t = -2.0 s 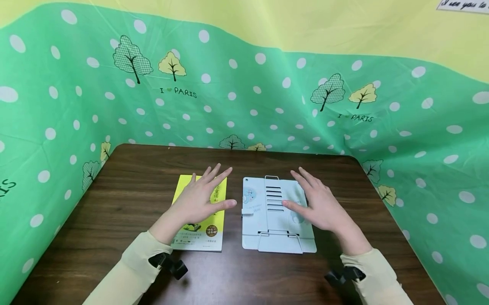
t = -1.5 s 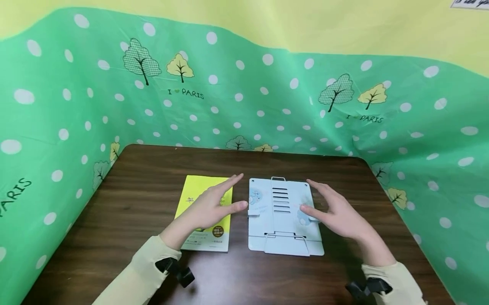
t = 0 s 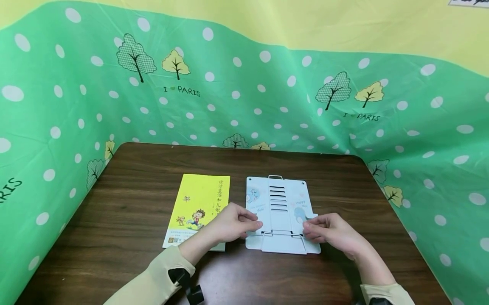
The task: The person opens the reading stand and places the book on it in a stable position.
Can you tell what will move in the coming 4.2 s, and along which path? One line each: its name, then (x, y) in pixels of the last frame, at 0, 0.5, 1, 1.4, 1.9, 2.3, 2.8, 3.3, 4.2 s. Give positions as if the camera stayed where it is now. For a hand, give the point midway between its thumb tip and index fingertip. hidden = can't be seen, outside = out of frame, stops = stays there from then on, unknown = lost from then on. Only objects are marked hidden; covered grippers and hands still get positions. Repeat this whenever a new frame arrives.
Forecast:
left hand: (268, 225) (271, 231) (273, 233) (272, 236) (271, 239) (274, 240) stops
right hand: (312, 228) (311, 233) (310, 237) (309, 238) (308, 240) (307, 242) (308, 241) (308, 240) (312, 243)

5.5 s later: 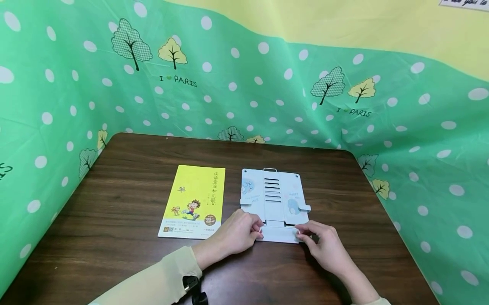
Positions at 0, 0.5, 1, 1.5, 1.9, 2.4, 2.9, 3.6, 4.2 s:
left hand: (270, 233) (267, 228) (258, 205) (249, 189) (249, 189) (250, 190) (250, 191) (252, 188) (253, 186)
right hand: (305, 236) (311, 234) (317, 219) (317, 195) (312, 193) (311, 193) (310, 192) (313, 189) (318, 190)

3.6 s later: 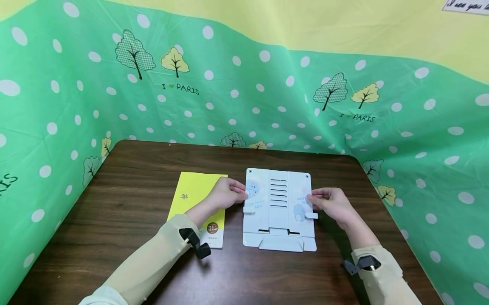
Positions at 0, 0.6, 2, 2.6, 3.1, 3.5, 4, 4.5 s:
left hand: (254, 194) (256, 192) (257, 183) (258, 181) (259, 179) (259, 177) (263, 169) (289, 165)
right hand: (316, 196) (321, 196) (326, 193) (328, 193) (330, 193) stops

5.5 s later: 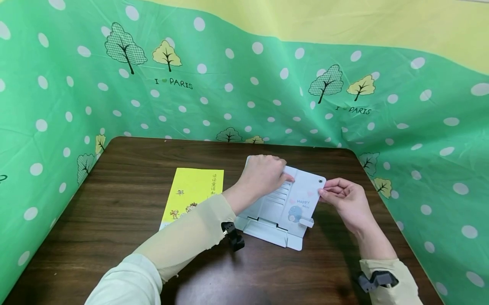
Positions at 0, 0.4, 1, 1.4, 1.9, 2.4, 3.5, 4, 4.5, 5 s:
right hand: (329, 190) (330, 192) (329, 197) (326, 198) (325, 204) (323, 208) (313, 216) (308, 215) (302, 216) (297, 217)

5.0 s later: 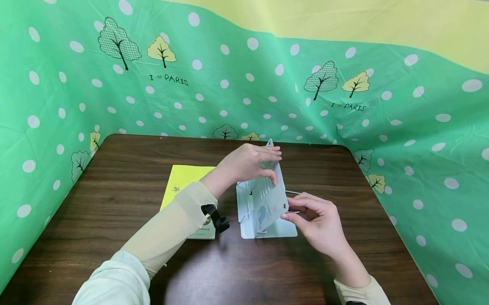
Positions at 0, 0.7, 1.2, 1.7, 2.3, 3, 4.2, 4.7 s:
light blue folding reading stand: (264, 195) (265, 194) (265, 193) (266, 194) (263, 193) (258, 192) (255, 189) (254, 187)
left hand: (289, 171) (286, 170) (289, 185) (291, 189) (280, 185) (271, 181) (263, 175) (262, 171)
right hand: (292, 212) (291, 210) (293, 209) (294, 206) (296, 201) (295, 201) (297, 205) (298, 208)

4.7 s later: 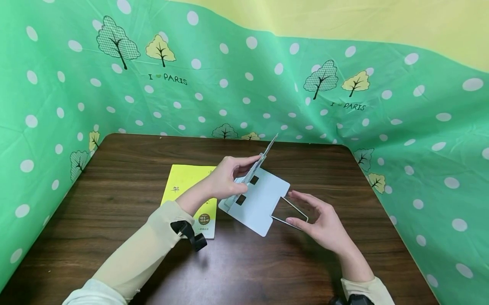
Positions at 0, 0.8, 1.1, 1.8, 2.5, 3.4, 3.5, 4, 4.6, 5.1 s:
right hand: (298, 207) (300, 209) (301, 210) (302, 215) (303, 218) (304, 218) (305, 217) (307, 213) (302, 204) (300, 200)

